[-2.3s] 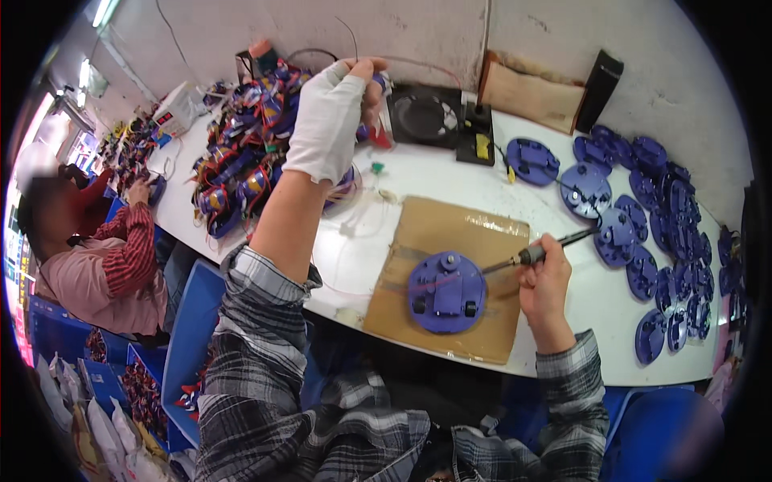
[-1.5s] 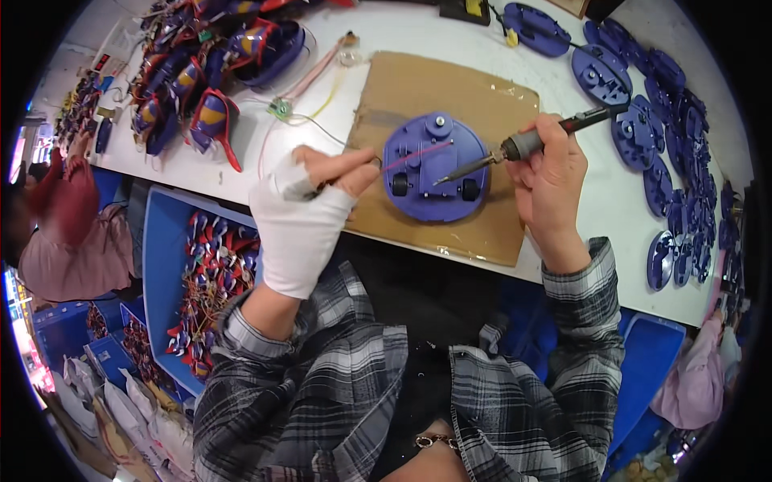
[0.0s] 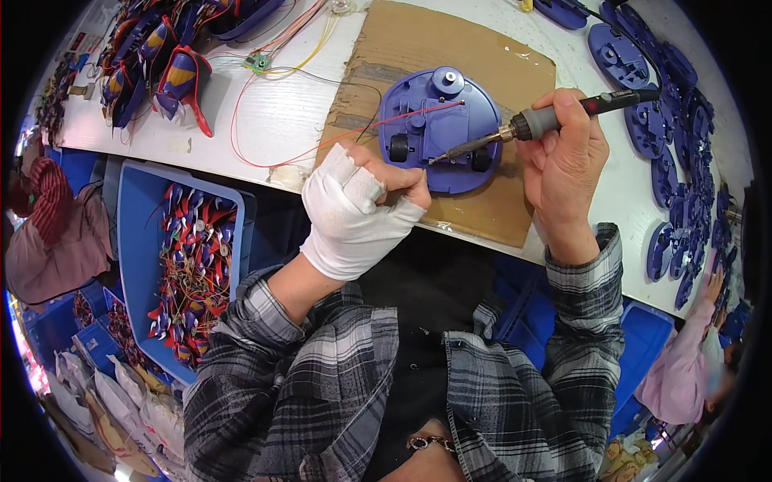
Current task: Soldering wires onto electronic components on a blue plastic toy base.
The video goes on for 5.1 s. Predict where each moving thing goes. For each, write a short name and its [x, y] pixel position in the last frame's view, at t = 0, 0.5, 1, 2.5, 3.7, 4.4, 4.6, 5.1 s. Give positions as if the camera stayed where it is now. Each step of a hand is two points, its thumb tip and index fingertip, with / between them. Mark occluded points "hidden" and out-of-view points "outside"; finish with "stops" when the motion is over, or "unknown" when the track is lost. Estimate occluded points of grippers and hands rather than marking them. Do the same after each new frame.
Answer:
soldering iron: [534, 123] [532, 122] [540, 120] [591, 108] [581, 105] [577, 109] [574, 113] [569, 100]
blue plastic toy base: [439, 130] [439, 130] [439, 130] [439, 130] outside outside outside outside
red and blue toy body with wires: [183, 81] [183, 81] [183, 81] [189, 73] outside outside outside outside
left hand: [412, 177]/[408, 182] [412, 175]/[408, 181] [411, 176]/[410, 183] [202, 73]/[167, 65] [336, 59]/outside outside outside outside
right hand: [567, 91]/[545, 104] [565, 90]/[543, 106] [571, 91]/[550, 105] [613, 87]/[601, 95] [605, 84]/[591, 97] [602, 86]/[587, 97] [596, 86]/[584, 101] [593, 78]/[582, 92]

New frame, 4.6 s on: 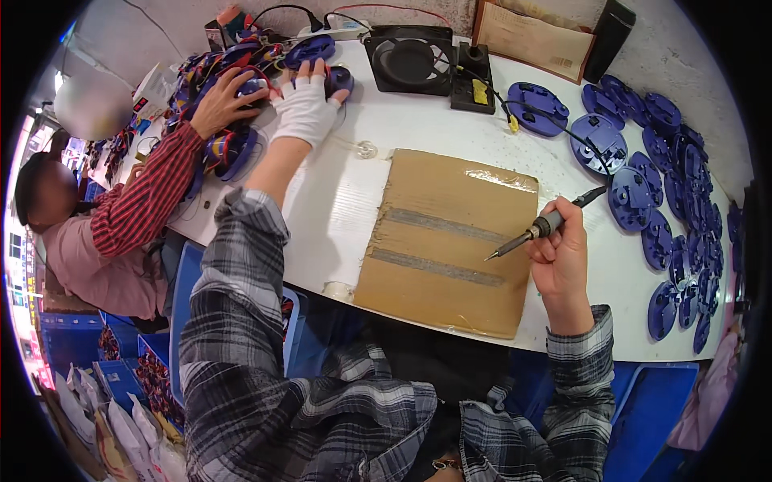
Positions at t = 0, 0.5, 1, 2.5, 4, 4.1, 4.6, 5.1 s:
soldering iron: [545, 224] [541, 215] [575, 86] [581, 195] [557, 194] [560, 195] [554, 196] [557, 207]
blue plastic toy base: [597, 145] [597, 145] [608, 149] [432, 254] stops
red and blue toy body with wires: hidden hidden hidden hidden [131, 339] [131, 327] [176, 311] [202, 253]
left hand: [342, 95]/[319, 61] [329, 67]/[316, 44] [610, 169]/[603, 131] [192, 319]/[196, 321] [110, 330]/[114, 332] [109, 322]/[113, 323] [145, 318]/[150, 314] [66, 192]/[64, 176]
right hand: [562, 196]/[553, 212] [559, 189]/[551, 205] [593, 76]/[587, 90] [589, 178]/[580, 186] [571, 178]/[569, 195] [568, 181]/[568, 199] [564, 183]/[560, 193] [565, 186]/[558, 196]

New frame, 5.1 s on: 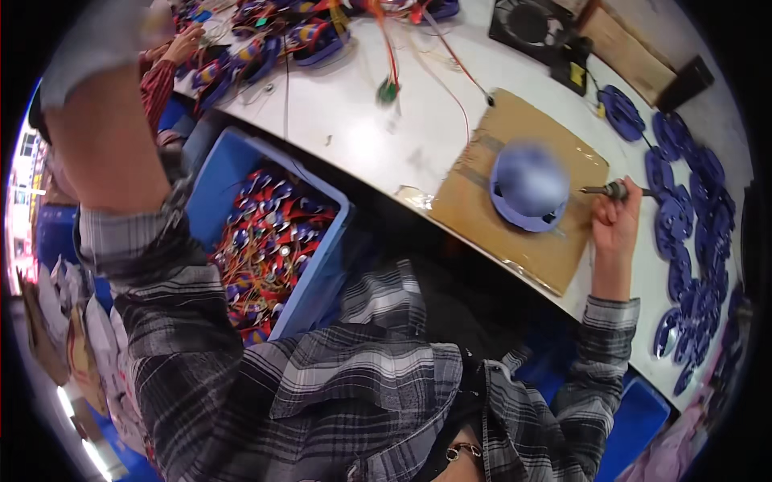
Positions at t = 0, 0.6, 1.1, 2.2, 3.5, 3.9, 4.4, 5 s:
soldering iron: [616, 190] [621, 187] [613, 194] [593, 180] stops
red and blue toy body with wires: [246, 132] [320, 67] [296, 76] stops
left hand: [115, 18]/[117, 9] [307, 54]/[299, 45] [478, 133]/[502, 130] [491, 173]/[498, 165] [502, 186]/[505, 180] stops
right hand: [628, 175]/[621, 181] [633, 174]/[624, 183] [627, 179]/[617, 188] [616, 170]/[600, 174] [610, 169]/[595, 173] [614, 170]/[596, 178] [614, 169]/[596, 174] [613, 168]/[597, 171]

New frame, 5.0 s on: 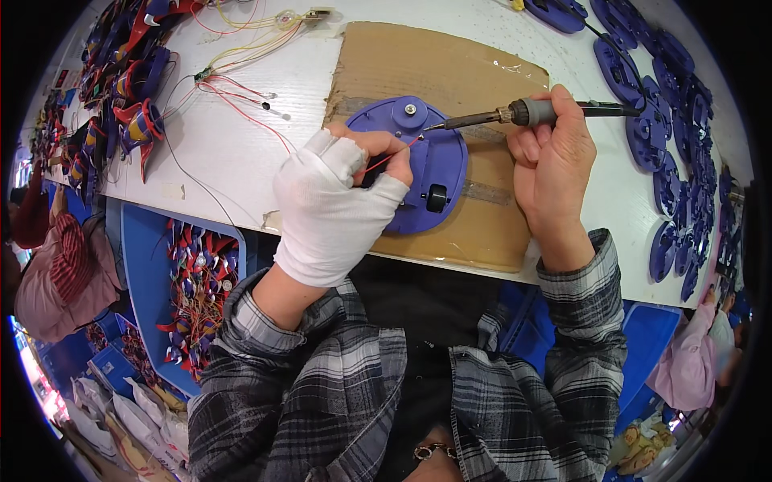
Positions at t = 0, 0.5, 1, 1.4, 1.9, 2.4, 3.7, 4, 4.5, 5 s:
soldering iron: [531, 112] [545, 112] [554, 131] [558, 125] [540, 138] [527, 143] [497, 151] [496, 152] [513, 145] [561, 127]
left hand: [397, 159]/[391, 155] [372, 153]/[380, 138] [187, 267]/[159, 244] [206, 238]/[153, 228] [254, 220]/[258, 209] [292, 226]/[275, 213] [365, 220]/[361, 227] [368, 217]/[362, 223] [368, 216]/[362, 221] [370, 228]/[359, 225]
right hand: [564, 91]/[540, 99] [572, 93]/[550, 100] [582, 110]/[557, 117] [586, 103]/[563, 111] [569, 112]/[545, 125] [564, 116]/[538, 127] [539, 116]/[511, 134] [537, 116]/[509, 134] [552, 115]/[524, 130] [591, 103]/[564, 115]

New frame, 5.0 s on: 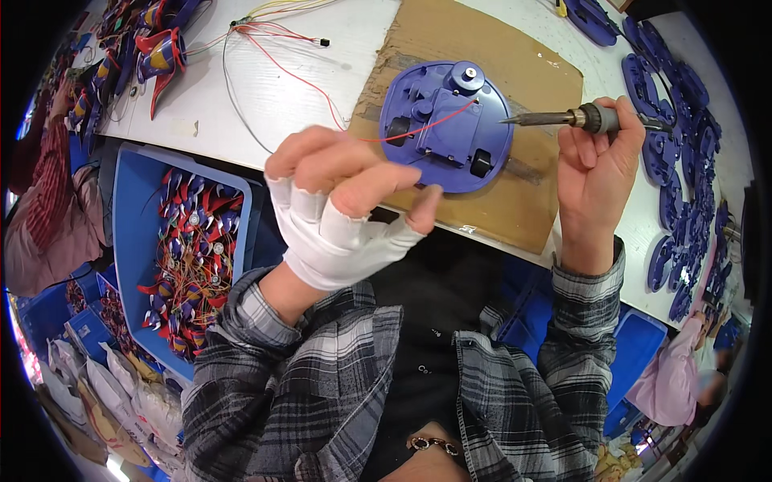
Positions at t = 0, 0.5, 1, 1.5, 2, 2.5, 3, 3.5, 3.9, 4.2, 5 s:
soldering iron: [597, 118] [619, 120] [609, 116] [609, 124] [595, 120] [626, 88] [600, 60] [610, 71] [619, 82] [583, 69] [598, 74]
blue plastic toy base: [446, 127] [368, 44] [294, 16] [331, 10] outside hidden hidden hidden hidden hidden outside
red and blue toy body with wires: [159, 55] [159, 55] [158, 52] outside outside hidden hidden hidden hidden hidden outside
blue plastic toy base: [660, 261] [660, 261] [660, 261] [660, 261] [660, 261] [660, 261] [660, 261] [660, 261] [660, 261] [645, 276] [448, 115]
blue plastic toy base: hidden hidden hidden hidden hidden [707, 255] [692, 219] [660, 185] stops
blue plastic toy base: hidden hidden hidden hidden hidden hidden [715, 203] [690, 153] [661, 113] [661, 113] hidden
left hand: [408, 182]/[413, 166] [396, 75]/[355, 11] [161, 40]/[124, 55] [333, 22]/outside outside [689, 259]/[723, 237] [668, 273]/[689, 257] [690, 193]/[696, 172] [661, 264]/[680, 220] [640, 299]/[673, 257] [437, 180]/[451, 57]
right hand: [626, 103]/[602, 108] [643, 109]/[631, 117] [632, 106]/[620, 112] [632, 109]/[619, 115] [592, 113]/[595, 111] [591, 162]/[561, 155] [579, 100]/[552, 89] [623, 109]/[610, 82] [611, 114]/[581, 97] [592, 59]/[555, 62] [618, 65]/[607, 73]

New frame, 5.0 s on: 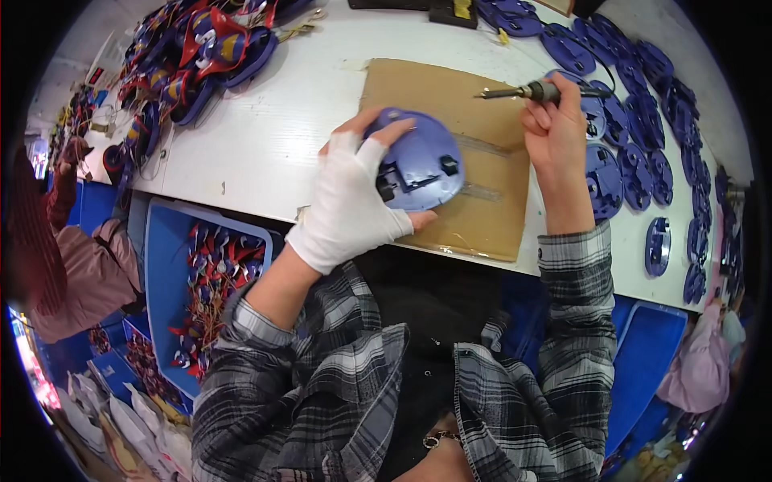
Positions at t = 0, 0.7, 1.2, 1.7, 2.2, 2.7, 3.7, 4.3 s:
soldering iron: [542, 92] [576, 102] [576, 100] [563, 103] [571, 113] [568, 118] [532, 126] [526, 127]
blue plastic toy base: [414, 161] [436, 163] stops
red and blue toy body with wires: hidden hidden [185, 332] [64, 270] [190, 106] [240, 152] stops
left hand: [415, 214]/[405, 118] [170, 300]/[169, 301] [181, 337]/[169, 336] [80, 278]/[56, 270] [196, 128]/[173, 87] [367, 92]/[369, 67] [410, 170]/[408, 157] [428, 165]/[433, 153]
right hand: [557, 76]/[549, 88] [581, 86]/[580, 104] [584, 90]/[581, 109] [577, 91]/[571, 102] [586, 95]/[577, 105] [585, 97]/[573, 109] [554, 107]/[537, 116] [550, 106]/[532, 117]

